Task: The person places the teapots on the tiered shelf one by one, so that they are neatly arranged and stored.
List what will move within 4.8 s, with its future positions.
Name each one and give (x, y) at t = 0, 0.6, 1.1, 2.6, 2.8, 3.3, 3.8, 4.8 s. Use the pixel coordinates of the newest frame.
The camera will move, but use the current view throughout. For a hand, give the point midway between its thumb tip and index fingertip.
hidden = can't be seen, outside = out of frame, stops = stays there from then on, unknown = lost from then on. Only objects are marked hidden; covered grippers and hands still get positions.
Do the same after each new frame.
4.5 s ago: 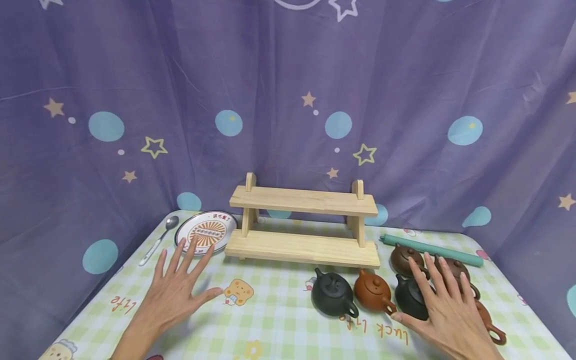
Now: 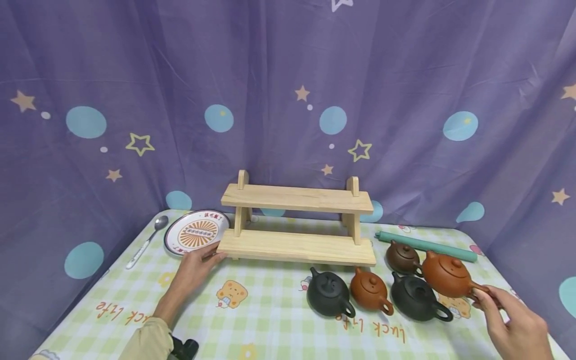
reddish-brown clay teapot: (447, 275) (416, 258) (398, 249) (344, 225) (340, 220) (325, 211) (312, 204) (290, 196)
right hand: (470, 289) (439, 269) (415, 257) (359, 231) (354, 227) (339, 217) (325, 211) (301, 200)

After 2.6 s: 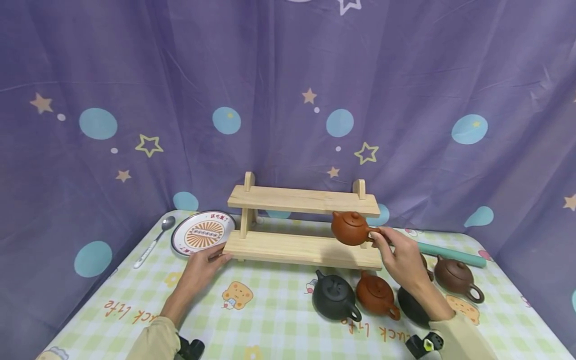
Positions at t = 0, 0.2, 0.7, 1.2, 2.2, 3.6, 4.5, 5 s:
reddish-brown clay teapot: (350, 228) (346, 223) (332, 214) (319, 207) (297, 198) (277, 191) stops
right hand: (365, 234) (361, 230) (345, 220) (331, 213) (307, 203) (286, 195) stops

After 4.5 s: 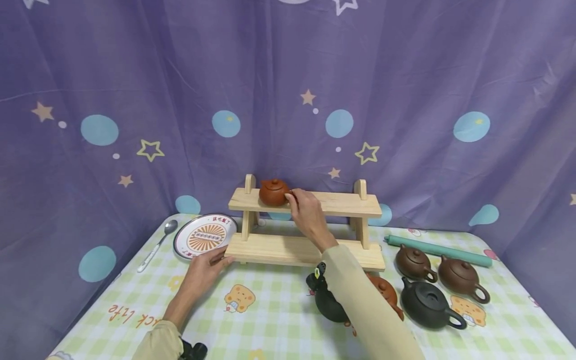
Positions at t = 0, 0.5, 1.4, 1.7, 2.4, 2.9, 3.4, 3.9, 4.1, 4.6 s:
right hand: (281, 196) (281, 196) (312, 210) (329, 220) (365, 242) (385, 259) (410, 273) (442, 291) (453, 297) (462, 306)

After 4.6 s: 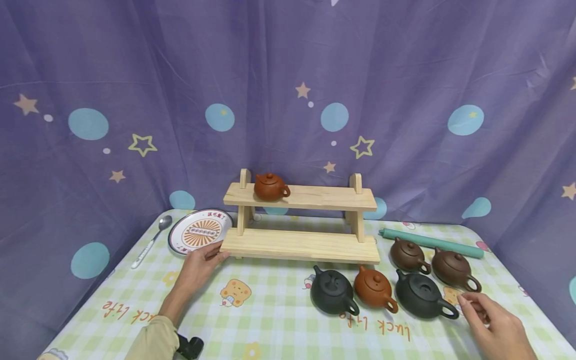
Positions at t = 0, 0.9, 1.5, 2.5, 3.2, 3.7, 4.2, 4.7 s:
wide black clay teapot: (419, 295) (419, 295) (419, 294) (420, 295) (425, 293) (423, 282) (420, 273) (407, 260)
right hand: (454, 297) (443, 309) (442, 309) (443, 308) (451, 305) (454, 294) (451, 283) (438, 267)

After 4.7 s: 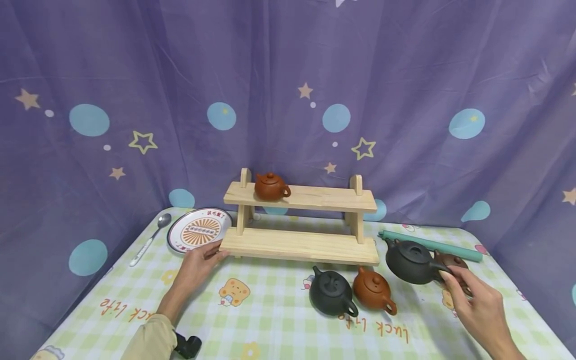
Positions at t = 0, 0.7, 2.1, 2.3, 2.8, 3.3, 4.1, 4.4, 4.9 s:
wide black clay teapot: (410, 262) (387, 240) (356, 210) (351, 207) (339, 198) (326, 193) (312, 188) (310, 189) (307, 188)
right hand: (437, 270) (411, 249) (375, 214) (371, 211) (357, 200) (342, 195) (326, 191) (323, 191) (319, 192)

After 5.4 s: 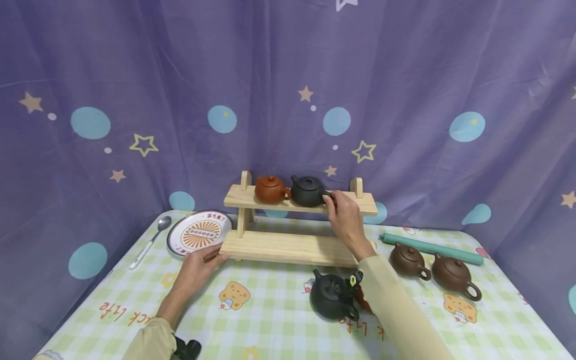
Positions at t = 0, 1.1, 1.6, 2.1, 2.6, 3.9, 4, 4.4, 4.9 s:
right hand: (320, 197) (324, 199) (341, 209) (360, 228) (374, 252) (359, 306) (356, 308) (347, 313) (342, 318)

